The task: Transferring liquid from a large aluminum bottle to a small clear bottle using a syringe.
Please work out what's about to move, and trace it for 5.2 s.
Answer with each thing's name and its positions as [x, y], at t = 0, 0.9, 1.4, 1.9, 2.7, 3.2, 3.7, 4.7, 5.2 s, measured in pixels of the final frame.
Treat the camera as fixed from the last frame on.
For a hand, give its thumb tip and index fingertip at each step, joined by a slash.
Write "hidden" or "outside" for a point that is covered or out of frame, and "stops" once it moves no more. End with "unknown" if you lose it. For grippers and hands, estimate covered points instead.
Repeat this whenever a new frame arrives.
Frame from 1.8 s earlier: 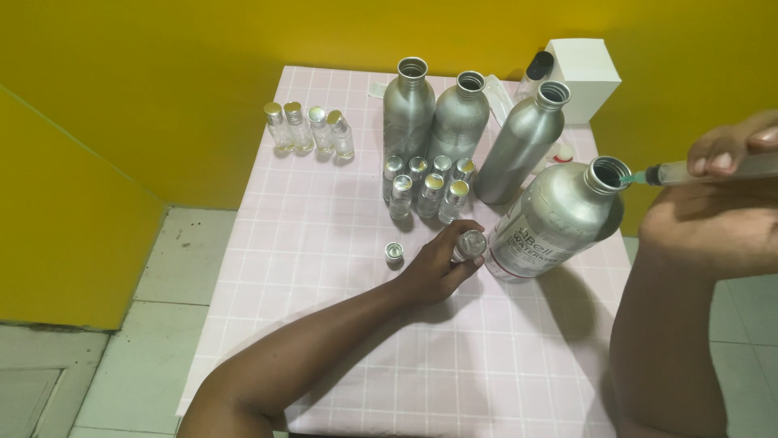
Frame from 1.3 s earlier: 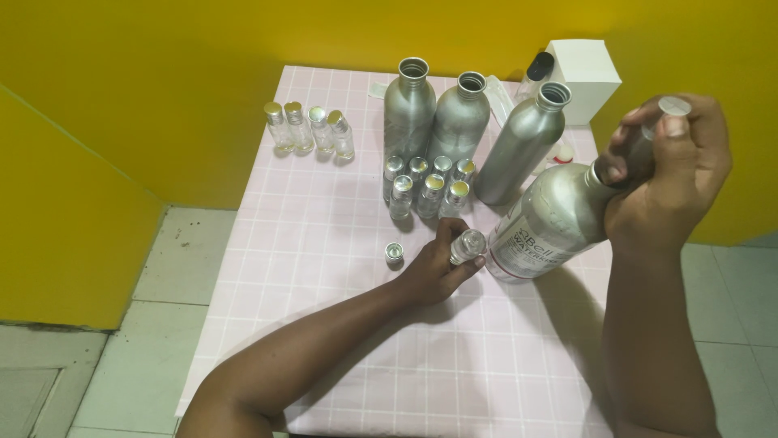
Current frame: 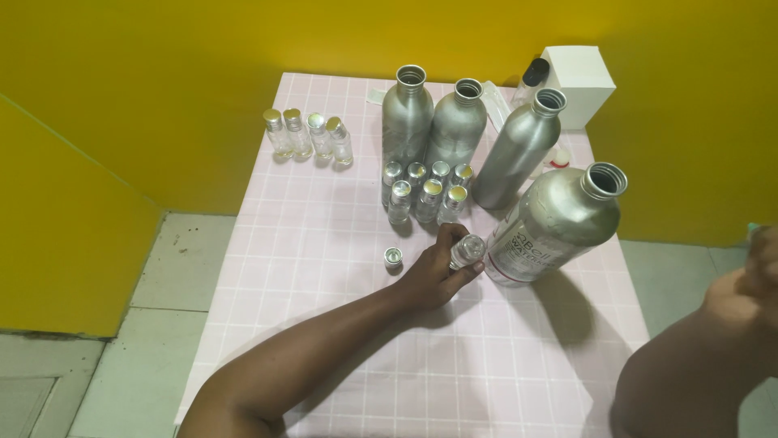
plastic syringe with needle: [763, 234] [659, 180] [670, 148] [679, 122] [555, 139] [600, 205] [645, 150] [601, 149] [619, 139]
large labeled aluminum bottle: [554, 225] [552, 226] [573, 204] [587, 179] [586, 159] stops
slim aluminum bottle: [518, 151] [518, 151] [518, 151] [518, 151] [511, 172] [538, 249] [544, 229] stops
left hand: [477, 267]/[468, 237] [476, 266]/[467, 237] [475, 266]/[466, 236] [476, 264]/[468, 236] [479, 261]/[466, 235] [475, 261]/[466, 234] [476, 262]/[466, 234] [479, 267]/[471, 241] [482, 283]/[490, 244]
right hand: [760, 289]/[741, 287] [582, 178]/[649, 157] [622, 155]/[658, 137] [637, 131]/[678, 108] [533, 153]/[539, 129] [559, 226]/[558, 193] [623, 153]/[639, 97] [615, 126]/[619, 119] [639, 118]/[616, 120]

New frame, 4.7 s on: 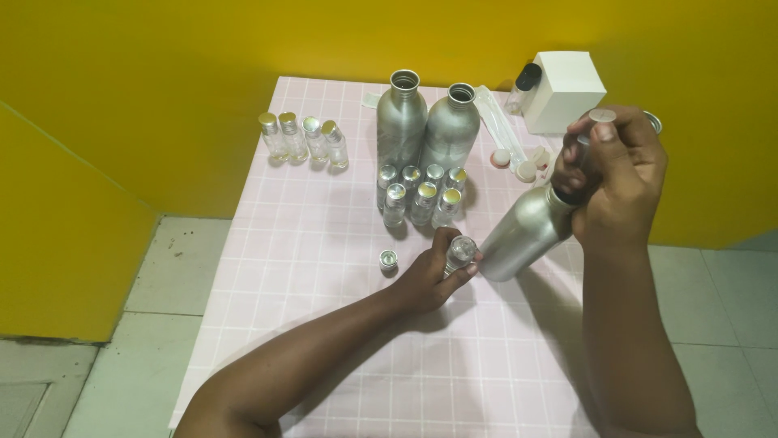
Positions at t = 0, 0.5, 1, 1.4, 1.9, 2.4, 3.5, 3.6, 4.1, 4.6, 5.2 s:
plastic syringe with needle: [587, 152] [604, 142] [612, 142] [626, 141] [700, 142] [678, 241] [547, 202] [547, 203] [548, 201] [553, 199] [657, 188]
small clear glass bottle: [459, 254] [467, 265] [464, 262] [462, 259] [456, 251] [456, 244] [455, 250] [455, 249] [456, 243] [455, 247] [452, 237]
left hand: [472, 269]/[463, 243] [475, 285]/[483, 246] [475, 280]/[478, 246] [472, 276]/[476, 244] [469, 266]/[461, 237] [468, 262]/[463, 226] [469, 264]/[453, 232] [470, 264]/[453, 231] [464, 262]/[462, 227] [467, 265]/[453, 233] [457, 255]/[456, 225]
right hand: [600, 129]/[603, 123] [622, 122]/[600, 124] [643, 118]/[611, 113] [673, 115]/[634, 107] [701, 140]/[717, 101] [742, 294]/[656, 253] [607, 194]/[551, 223] [600, 193]/[547, 222] [598, 193]/[548, 222] [604, 190]/[558, 219] [733, 207]/[645, 191]

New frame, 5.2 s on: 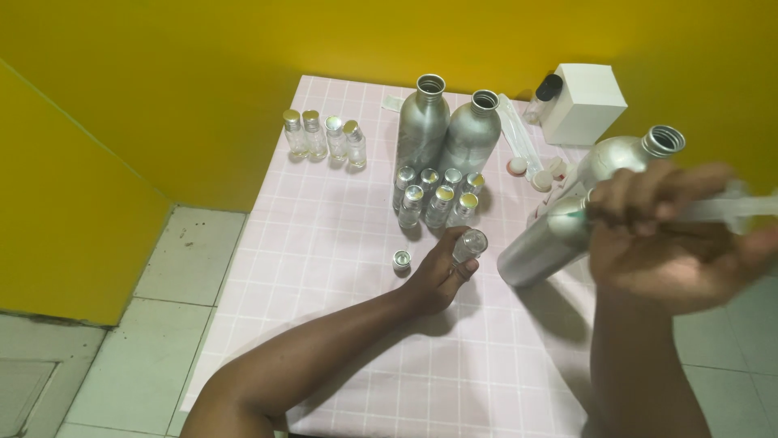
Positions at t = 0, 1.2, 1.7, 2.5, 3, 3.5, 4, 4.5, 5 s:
plastic syringe with needle: [693, 211] [657, 173] [733, 182] [600, 221] [604, 219] [722, 177] [622, 164] [633, 165] [646, 168]
right hand: [771, 235]/[681, 213] [689, 147]/[663, 129] [748, 175]/[776, 157] [678, 217]/[595, 239] [663, 214]/[601, 235] outside/[761, 139] [633, 147]/[630, 145] [645, 141]/[624, 137] [665, 143]/[644, 140]

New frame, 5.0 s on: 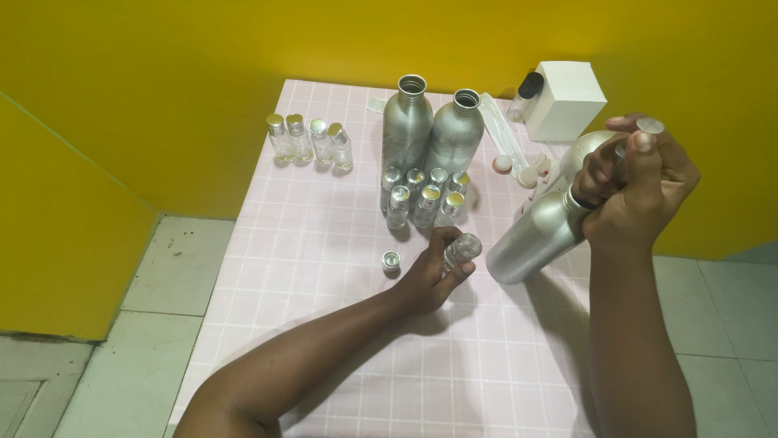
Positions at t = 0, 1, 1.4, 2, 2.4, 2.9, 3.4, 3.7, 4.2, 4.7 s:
plastic syringe with needle: [620, 158] [706, 190] [684, 234] [597, 222] [586, 216] [595, 214] [588, 214] [678, 211] [621, 161] [622, 159]
right hand: [637, 133]/[617, 131] [720, 179]/[727, 175] [756, 341]/[668, 218] [687, 234]/[591, 249] [664, 217]/[580, 242] [671, 218]/[592, 240] [651, 212]/[584, 239] [738, 234]/[659, 218] [649, 142]/[651, 128] [646, 135]/[621, 125]

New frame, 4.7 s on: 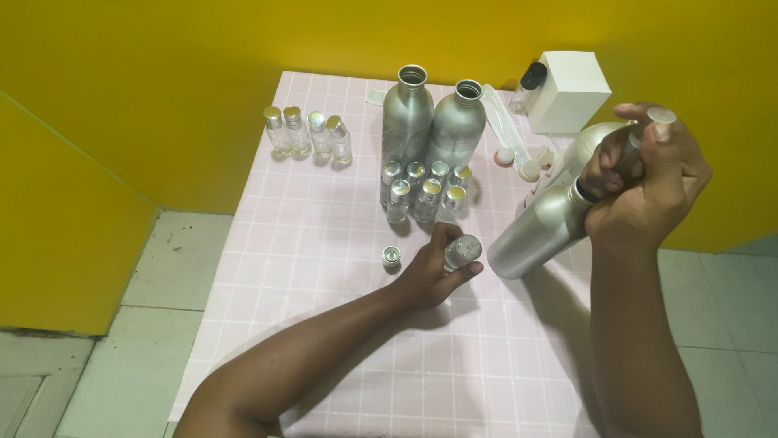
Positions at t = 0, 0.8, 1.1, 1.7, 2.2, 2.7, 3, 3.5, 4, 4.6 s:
plastic syringe with needle: [630, 152] [727, 184] [708, 215] [567, 209] [578, 212] [592, 209] [528, 194] [453, 279] stops
small clear glass bottle: [461, 253] [460, 251] [460, 249] [464, 251] [464, 252] [464, 252] [455, 243] [439, 241] [452, 256] [454, 257]
small metallic screw cap: [390, 257] [390, 257] [390, 257] [390, 257] [390, 257] [390, 257] hidden hidden hidden [455, 230]
left hand: [475, 268]/[462, 239] [474, 267]/[461, 236] [473, 265]/[467, 238] [474, 268]/[472, 238] [475, 269]/[471, 239] [477, 267]/[472, 239] [467, 262]/[465, 227] [438, 263]/[442, 224] [432, 284]/[431, 244] [453, 252]/[443, 222]
right hand: [654, 127]/[628, 117] [763, 188]/[769, 173] [743, 233]/[719, 216] [642, 206]/[561, 234] [648, 209]/[575, 234] [659, 207]/[588, 233] [551, 192]/[538, 132] [451, 272]/[468, 225] [446, 273]/[452, 239] [443, 273]/[454, 242]

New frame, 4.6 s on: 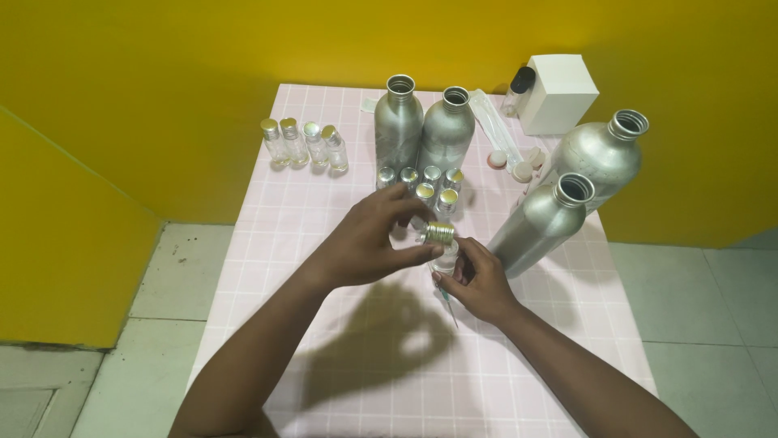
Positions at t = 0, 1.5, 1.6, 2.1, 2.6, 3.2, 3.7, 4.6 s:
small clear glass bottle: [445, 259] [447, 258] [447, 258] [446, 259] [452, 253] [454, 258] stops
small metallic screw cap: [439, 232] [439, 205] [440, 206] [444, 214] [438, 240] [439, 245] [443, 246] [449, 243]
left hand: [438, 254]/[428, 225] [450, 227]/[445, 194] [453, 228]/[446, 194] [453, 234]/[448, 197] [453, 240]/[448, 230] [453, 246]/[443, 237] [454, 247]/[444, 237] [450, 246]/[463, 230]
right hand: [435, 275]/[445, 245] [433, 275]/[446, 243] [434, 275]/[447, 242] [435, 274]/[445, 241] [445, 265]/[447, 238] [444, 266]/[445, 243] [444, 269]/[459, 248] [455, 271]/[443, 264]

